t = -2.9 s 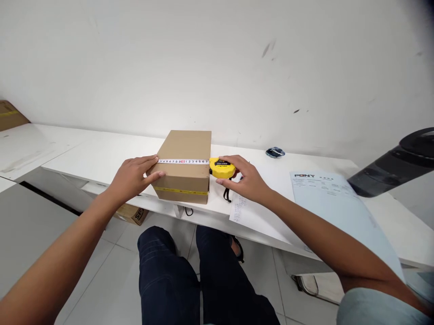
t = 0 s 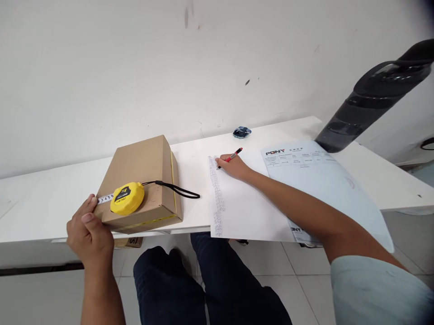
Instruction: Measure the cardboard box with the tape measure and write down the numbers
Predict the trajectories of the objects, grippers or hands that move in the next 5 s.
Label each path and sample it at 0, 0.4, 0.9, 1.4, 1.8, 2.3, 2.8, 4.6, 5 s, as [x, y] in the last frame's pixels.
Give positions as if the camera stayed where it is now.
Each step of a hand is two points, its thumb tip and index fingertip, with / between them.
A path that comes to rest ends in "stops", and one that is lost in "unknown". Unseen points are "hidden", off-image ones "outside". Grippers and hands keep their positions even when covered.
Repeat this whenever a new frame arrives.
yellow tape measure: [127, 198] [127, 198] [127, 198] [127, 198] [127, 198] [127, 198] [127, 198] [171, 173] [132, 168]
red and black pen: [231, 157] [232, 158] [233, 157] [234, 157] [234, 157] [234, 158] [219, 172] [205, 181] [205, 181]
left hand: [89, 217]/[98, 196] [90, 216]/[97, 196] [91, 215]/[97, 198] [91, 215]/[96, 198] [92, 216]/[97, 198] [92, 217]/[98, 201] [91, 226]/[100, 208] [56, 253]/[72, 250] [105, 213]/[113, 223]
right hand: [216, 159]/[222, 167] [216, 159]/[222, 167] [218, 159]/[225, 167] [220, 158]/[225, 167] [221, 157]/[225, 166] [221, 159]/[226, 168] [221, 168]/[212, 165] [169, 181]/[162, 159] [131, 161]/[121, 146]

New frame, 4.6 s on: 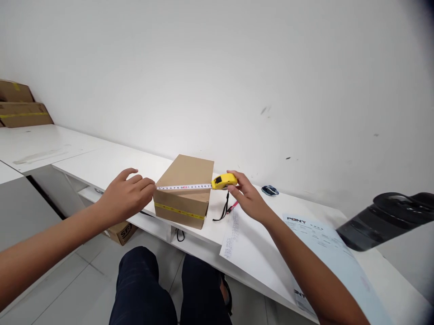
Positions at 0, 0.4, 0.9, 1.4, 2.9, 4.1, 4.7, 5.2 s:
yellow tape measure: [224, 181] [215, 165] [217, 156] [210, 153] [252, 286] [177, 228] [205, 176] [196, 176]
left hand: [151, 186]/[153, 191] [200, 178]/[197, 186] [196, 191]/[196, 194] [202, 201]/[205, 197] [220, 227]/[221, 198] [159, 247]/[161, 244] [119, 178]/[125, 175] [134, 185]/[136, 181]
right hand: [228, 183]/[225, 170] [224, 161]/[216, 152] [213, 149]/[219, 146] [207, 151]/[208, 147] [274, 280]/[250, 275] [174, 231]/[174, 201] [201, 179]/[206, 166] [194, 180]/[198, 165]

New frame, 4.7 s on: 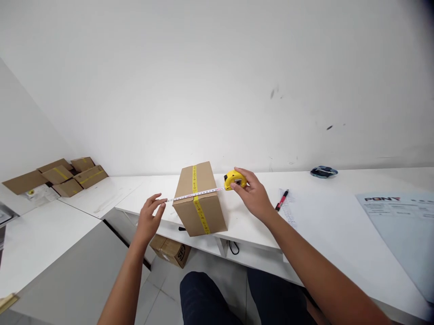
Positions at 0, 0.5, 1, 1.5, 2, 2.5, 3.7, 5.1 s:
yellow tape measure: [235, 180] [226, 183] [285, 311] [278, 260] [274, 227] [276, 233] [277, 234] [289, 243]
red and black pen: [282, 200] [282, 200] [282, 200] [282, 200] [293, 186] [308, 184] [310, 182] [315, 194]
left hand: [162, 203]/[166, 199] [175, 205]/[176, 201] unknown
right hand: [231, 183]/[231, 169] [225, 186]/[224, 172] [291, 317]/[271, 285] [297, 225]/[281, 216] [287, 184]/[285, 186] [287, 185]/[297, 193] [289, 186]/[300, 193] [293, 190]/[301, 198]

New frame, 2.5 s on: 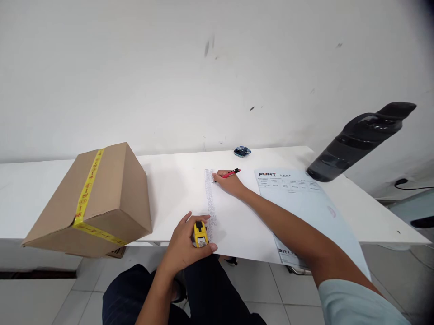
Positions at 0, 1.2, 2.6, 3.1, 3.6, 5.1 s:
yellow tape measure: [199, 233] [201, 233] [209, 245] [207, 239] [179, 275] [151, 197]
red and black pen: [228, 174] [230, 174] [232, 193] [194, 207] stops
left hand: [212, 247]/[207, 223] [213, 246]/[207, 221] [223, 258]/[212, 228] [226, 262]/[210, 234] [209, 300]/[171, 245] [38, 261]/[50, 242]
right hand: [212, 175]/[220, 182] [214, 175]/[222, 182] [216, 180]/[222, 186] [212, 189]/[209, 175] [181, 295]/[174, 262] [144, 212]/[154, 181]

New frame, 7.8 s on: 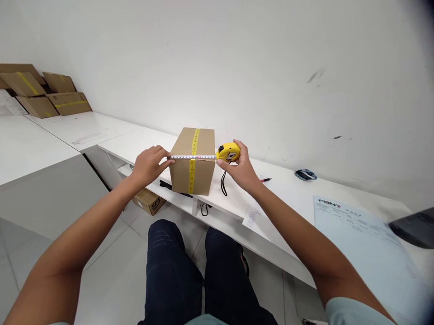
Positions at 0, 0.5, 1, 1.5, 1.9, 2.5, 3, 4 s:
brown cardboard box with yellow tape: [193, 160] [193, 160] [193, 160] [193, 160] [193, 160] [193, 160] [193, 160] [199, 171]
yellow tape measure: [229, 152] [216, 131] [209, 118] [207, 122] [231, 112] [274, 188] [270, 203] [228, 168]
left hand: [174, 159]/[168, 159] [184, 160]/[184, 161] [208, 162]/[201, 167] [207, 162]/[208, 161] [200, 161]/[210, 156] [246, 205]/[254, 202] [235, 185]/[232, 164] [184, 170]/[179, 162]

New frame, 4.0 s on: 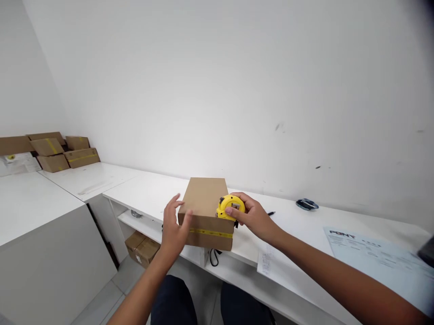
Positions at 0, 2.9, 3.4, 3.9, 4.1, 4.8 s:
brown cardboard box with yellow tape: [205, 212] [203, 200] stops
yellow tape measure: [231, 208] hidden [264, 246] [264, 251] stops
red and black pen: [271, 214] [271, 214] [288, 208] [295, 214] stops
right hand: [224, 208]/[225, 201] [296, 228]/[282, 222] [280, 207]/[277, 206] [278, 207]/[286, 217] stops

